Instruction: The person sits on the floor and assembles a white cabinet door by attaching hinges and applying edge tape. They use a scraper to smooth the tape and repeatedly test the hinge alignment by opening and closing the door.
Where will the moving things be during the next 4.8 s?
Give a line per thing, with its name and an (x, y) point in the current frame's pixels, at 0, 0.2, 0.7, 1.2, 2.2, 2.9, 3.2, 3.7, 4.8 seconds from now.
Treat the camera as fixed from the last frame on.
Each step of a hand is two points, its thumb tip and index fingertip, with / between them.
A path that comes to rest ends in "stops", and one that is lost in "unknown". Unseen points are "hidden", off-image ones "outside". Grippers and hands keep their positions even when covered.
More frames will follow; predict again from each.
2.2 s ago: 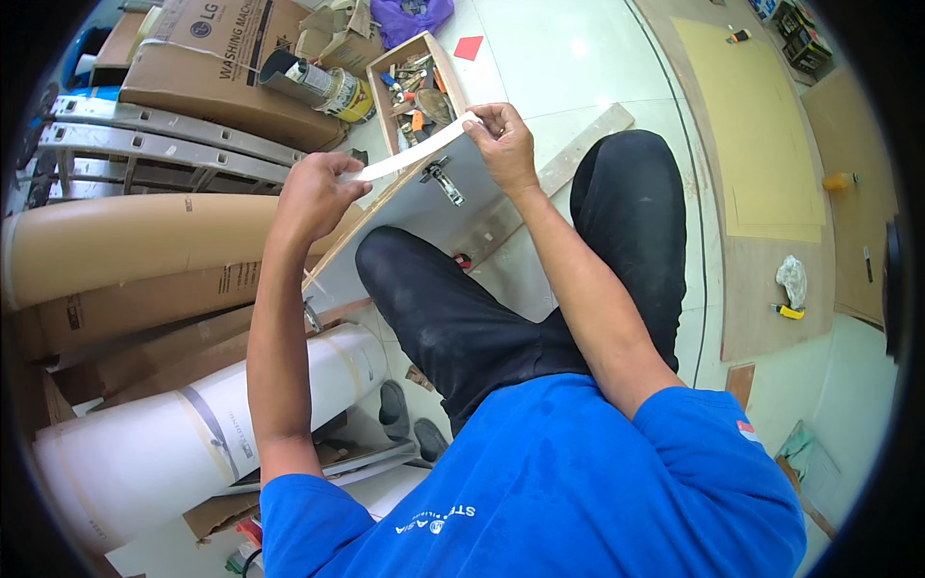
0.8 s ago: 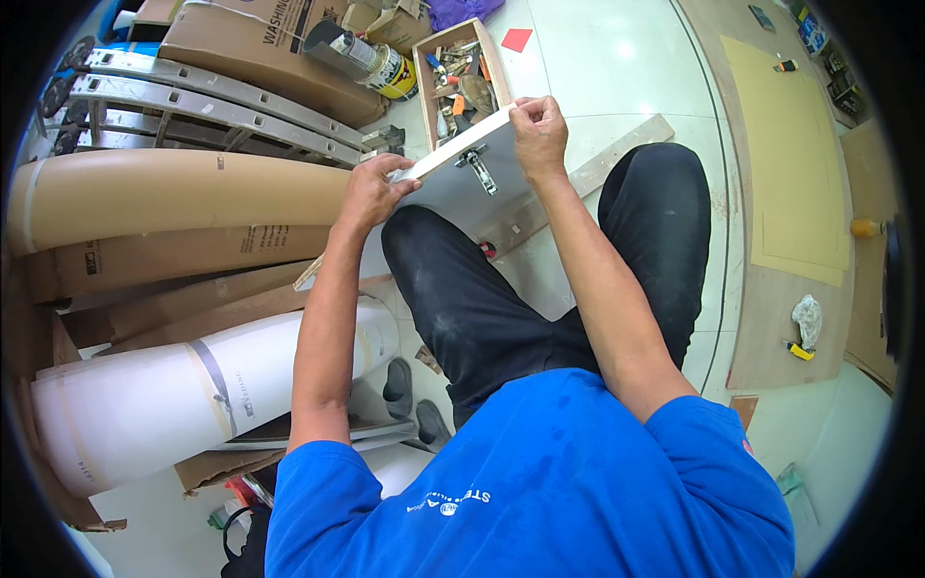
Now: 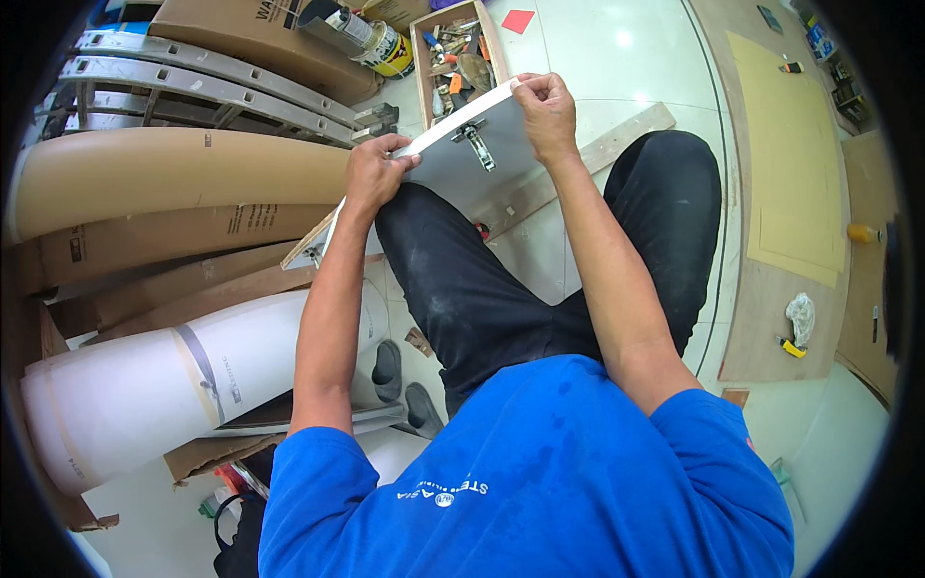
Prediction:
left hand: (415, 160)/(408, 145) (416, 160)/(409, 146) (418, 156)/(410, 139) (415, 155)/(409, 137) (418, 153)/(412, 138) (419, 154)/(411, 140) (416, 154)/(408, 139) (414, 157)/(405, 141) (395, 171)/(394, 153)
right hand: (512, 84)/(523, 86) (514, 84)/(524, 84) (513, 86)/(510, 72) (497, 104)/(493, 83) (493, 98)/(498, 81) (501, 96)/(513, 71) (504, 87)/(511, 78) (504, 91)/(520, 84) (485, 82)/(497, 84)

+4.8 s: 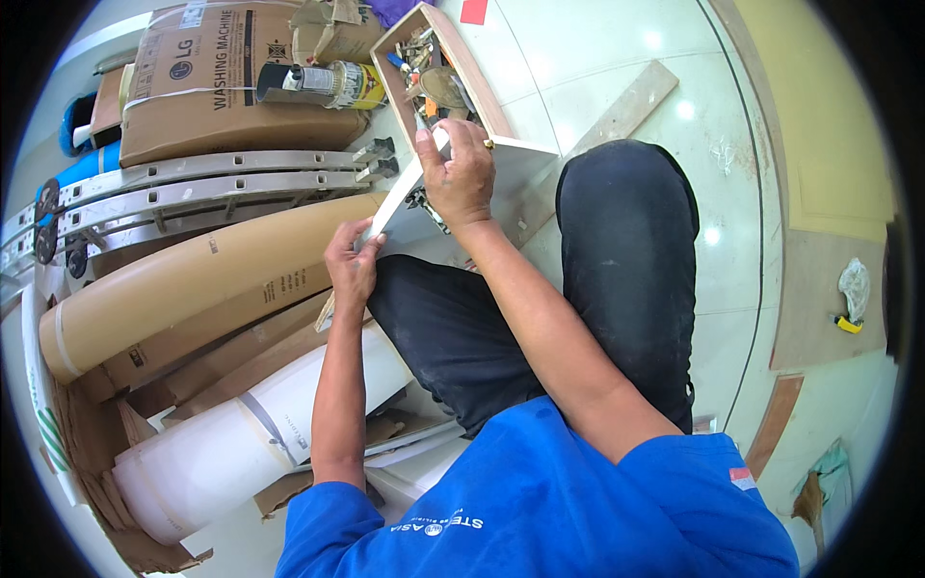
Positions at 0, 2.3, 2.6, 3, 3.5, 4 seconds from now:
white cabinet door with hinges: (409, 228) (414, 248) (389, 244) (400, 240) (410, 238) (374, 261)
white edge tape strip: (373, 230) (372, 234) (362, 240) (368, 242) (369, 242) (345, 268)
left hand: (379, 237)/(373, 220) (401, 225)/(387, 204) (368, 250)/(360, 229) (378, 248)/(372, 232) (383, 244)/(376, 229) (332, 297)/(323, 279)
right hand: (422, 134)/(438, 127) (397, 216)/(395, 201) (395, 217)/(396, 196) (392, 218)/(398, 196) (410, 225)/(386, 219) (380, 235)/(378, 221)

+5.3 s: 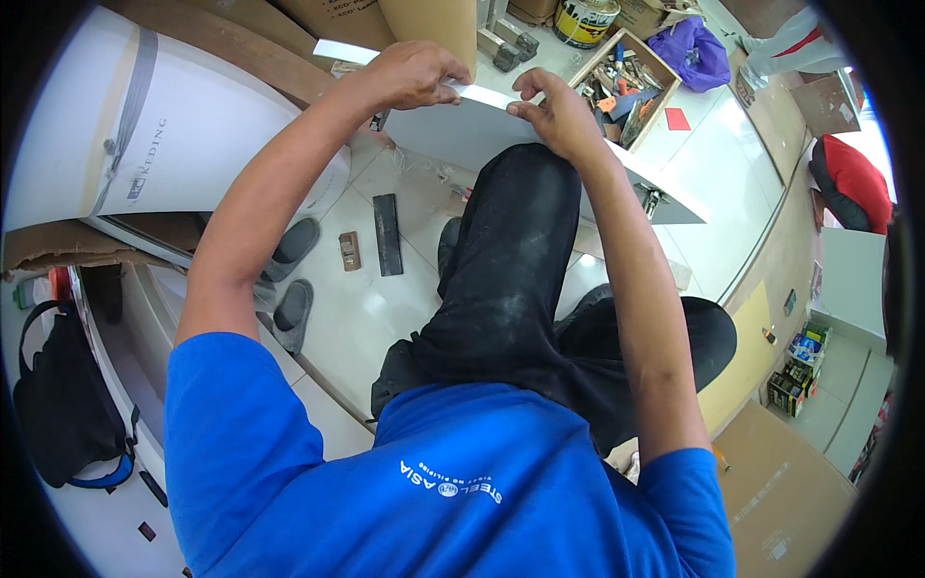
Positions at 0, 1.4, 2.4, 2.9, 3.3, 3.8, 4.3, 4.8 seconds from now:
white cabinet door with hinges: (499, 137) (454, 142) (472, 143) (521, 143) (534, 156) (540, 153) (543, 156) (529, 151)
white edge tape strip: (499, 100) (496, 106) (494, 100) (541, 108) (537, 109) (543, 108) stops
left hand: (453, 99)/(461, 79) (363, 72)/(347, 42) (361, 61)/(359, 62) (346, 49)/(331, 40) (330, 42)/(317, 23) (471, 40)/(456, 31) (465, 37)/(440, 41) (450, 38)/(434, 45)
right hand: (510, 107)/(518, 86) (414, 90)/(394, 73) (390, 98)/(381, 68) (443, 106)/(445, 70) (613, 139)/(631, 117) (656, 143)/(674, 131) (682, 167)/(665, 173) (684, 167)/(667, 174)

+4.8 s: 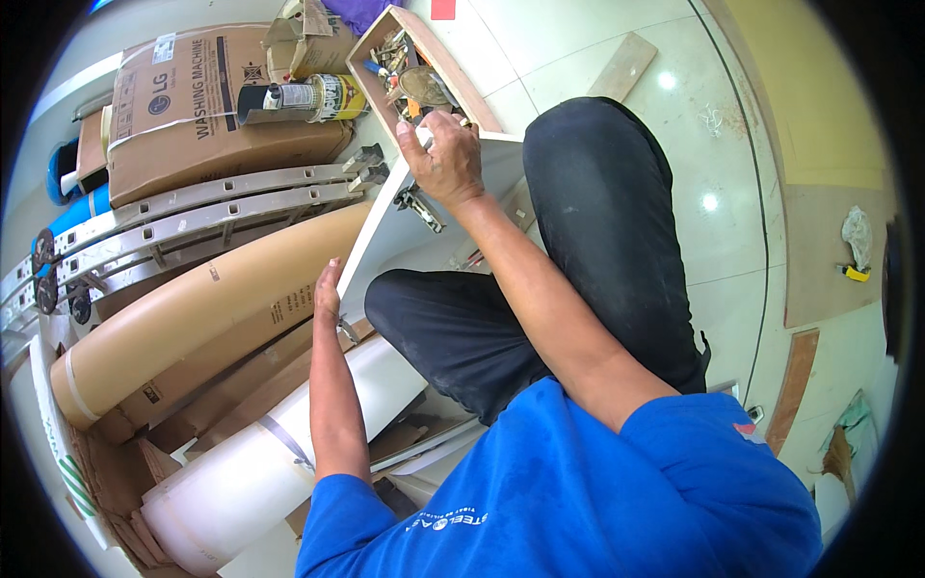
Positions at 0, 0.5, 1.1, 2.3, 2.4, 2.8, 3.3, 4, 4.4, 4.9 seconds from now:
white cabinet door with hinges: (412, 246) (406, 246) (406, 239) (383, 258) (384, 259) (398, 250) (415, 226) (423, 223) (414, 226) (391, 264)
white edge tape strip: (370, 227) (366, 232) (371, 219) (364, 248) (366, 247) (374, 242) (372, 223) (388, 184) (375, 194) (361, 243)
dark rectangular scraper block: (483, 327) (483, 327) (483, 327) (483, 327) (483, 327) (483, 327) (483, 327) (483, 327) (486, 312) (394, 376)
left hand: (330, 260)/(341, 258) (332, 262)/(339, 260) (362, 175)/(350, 164) (375, 250)/(368, 250) (374, 251)/(369, 250) (371, 258)/(367, 251) (369, 209)/(362, 184) (409, 342)/(409, 332) (523, 312)/(494, 322) (412, 387)/(404, 366)
right hand: (401, 128)/(421, 136) (409, 135)/(416, 134) (444, 105)/(430, 114) (379, 187)/(362, 165) (382, 241)/(362, 222) (388, 235)/(372, 206) (398, 79)/(438, 47) (410, 68)/(409, 42) (389, 131)/(407, 105) (359, 194)/(356, 172)

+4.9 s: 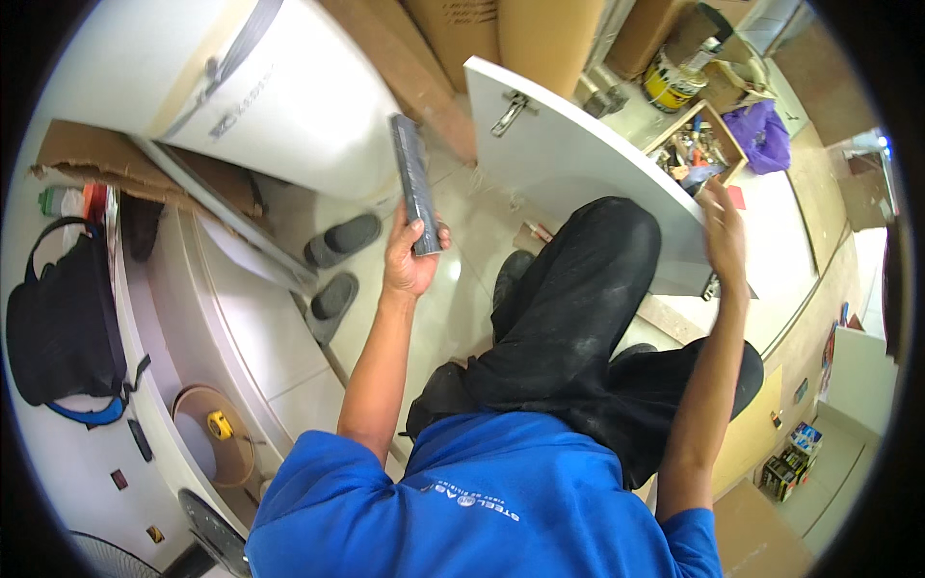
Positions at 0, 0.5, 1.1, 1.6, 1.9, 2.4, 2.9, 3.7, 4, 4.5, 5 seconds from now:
white cabinet door with hinges: (581, 171) (588, 168) (592, 173) (593, 183) (596, 187) (607, 187) (622, 187) (638, 191) (640, 197) (641, 187) (631, 194)
white edge tape strip: (610, 139) (635, 151) (638, 151) (632, 150) (634, 151) (637, 153) (646, 154) (656, 154) stops
dark rectangular scraper block: (415, 185) (489, 73) (507, 45) (551, 53) (582, 84) (615, 111) (636, 152) (675, 173) (712, 180) (761, 168) (747, 245)
left hand: (417, 224)/(424, 192) (480, 117)/(471, 73) (505, 111)/(487, 69) (542, 126)/(519, 76) (574, 163)/(560, 113) (597, 175)/(583, 125) (618, 196)/(606, 152) (651, 206)/(647, 168) (676, 222)/(683, 181) (728, 215)/(720, 159) (726, 280)/(729, 237)
right hand: (704, 191)/(706, 177) (611, 159)/(618, 123) (610, 165)/(615, 122) (606, 167)/(617, 112) (601, 167)/(631, 108) (624, 183)/(666, 135) (661, 198)/(697, 163) (707, 231)/(728, 211) (708, 228)/(731, 209) (726, 254)/(742, 232) (727, 254)/(748, 233)

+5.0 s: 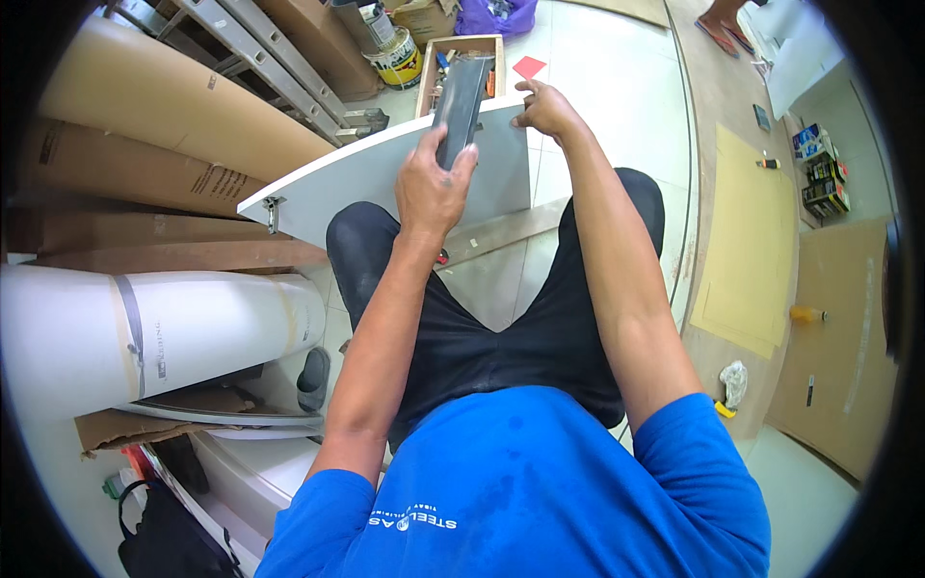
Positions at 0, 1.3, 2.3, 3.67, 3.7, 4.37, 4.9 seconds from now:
white cabinet door with hinges: (397, 181) (388, 179) (381, 188) (361, 202) (360, 202) (362, 210) (370, 205)
white edge tape strip: (379, 137) (372, 140) (374, 148) (360, 158) (359, 159) (361, 168) (368, 164)
dark rectangular scraper block: (460, 111) (288, 122) (259, 189) (205, 219) (205, 225) (236, 229) (239, 233)
left hand: (476, 152)/(444, 127) (330, 166)/(292, 153) (278, 214)/(256, 208) (239, 245)/(221, 240) (233, 248)/(215, 245) (260, 251)/(241, 249) (253, 255)/(237, 253)
right hand: (510, 122)/(514, 86) (501, 123)/(510, 97) (514, 126)/(513, 105) (355, 185)/(346, 158) (336, 194)/(322, 168) (290, 218)/(280, 197) (281, 205)/(282, 198)

